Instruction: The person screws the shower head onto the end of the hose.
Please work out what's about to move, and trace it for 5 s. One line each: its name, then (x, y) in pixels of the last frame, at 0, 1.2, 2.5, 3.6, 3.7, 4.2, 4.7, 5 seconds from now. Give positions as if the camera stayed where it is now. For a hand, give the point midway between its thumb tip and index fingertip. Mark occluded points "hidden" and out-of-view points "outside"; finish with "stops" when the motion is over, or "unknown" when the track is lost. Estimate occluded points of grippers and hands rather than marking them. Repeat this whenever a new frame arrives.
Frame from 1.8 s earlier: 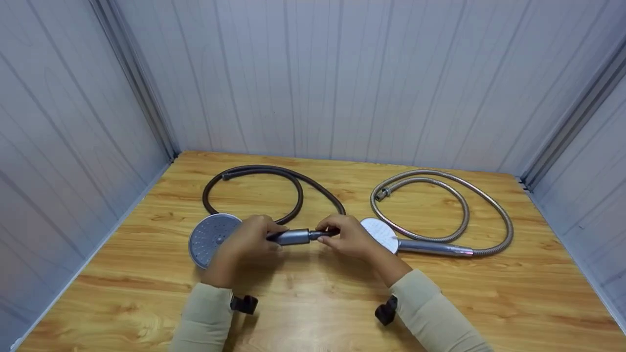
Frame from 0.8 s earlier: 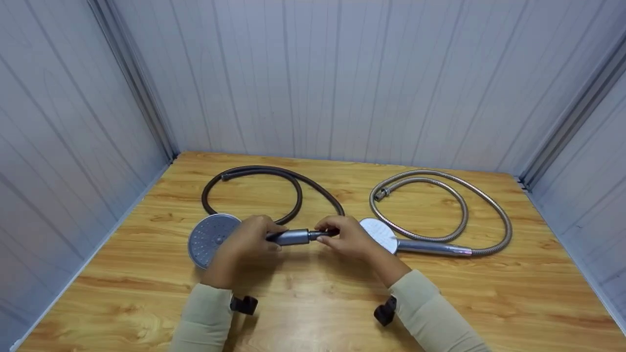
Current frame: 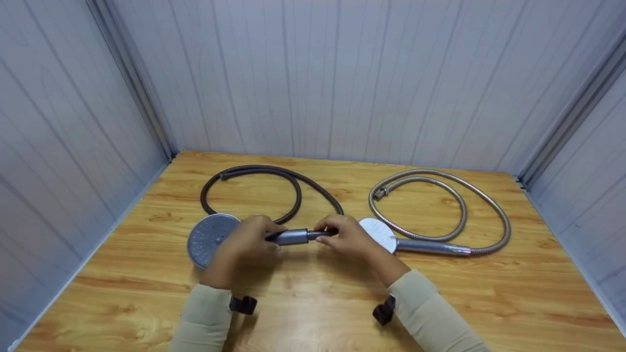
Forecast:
dark gray shower head: (211, 240) (212, 239) (211, 236) (204, 235) (203, 236) (199, 236) stops
left hand: (280, 238) (281, 239) (279, 234) (272, 235) (271, 235) (267, 236) stops

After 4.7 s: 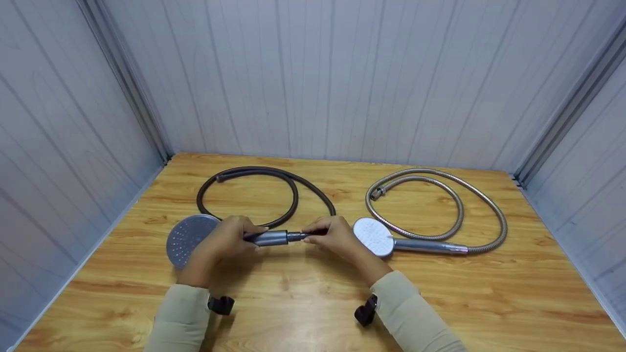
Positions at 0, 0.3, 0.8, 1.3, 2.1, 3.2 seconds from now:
left hand: (261, 239) (260, 239) (256, 240) (253, 240) (245, 236) (236, 231)
right hand: (300, 233) (299, 234) (296, 236) (293, 238) stops

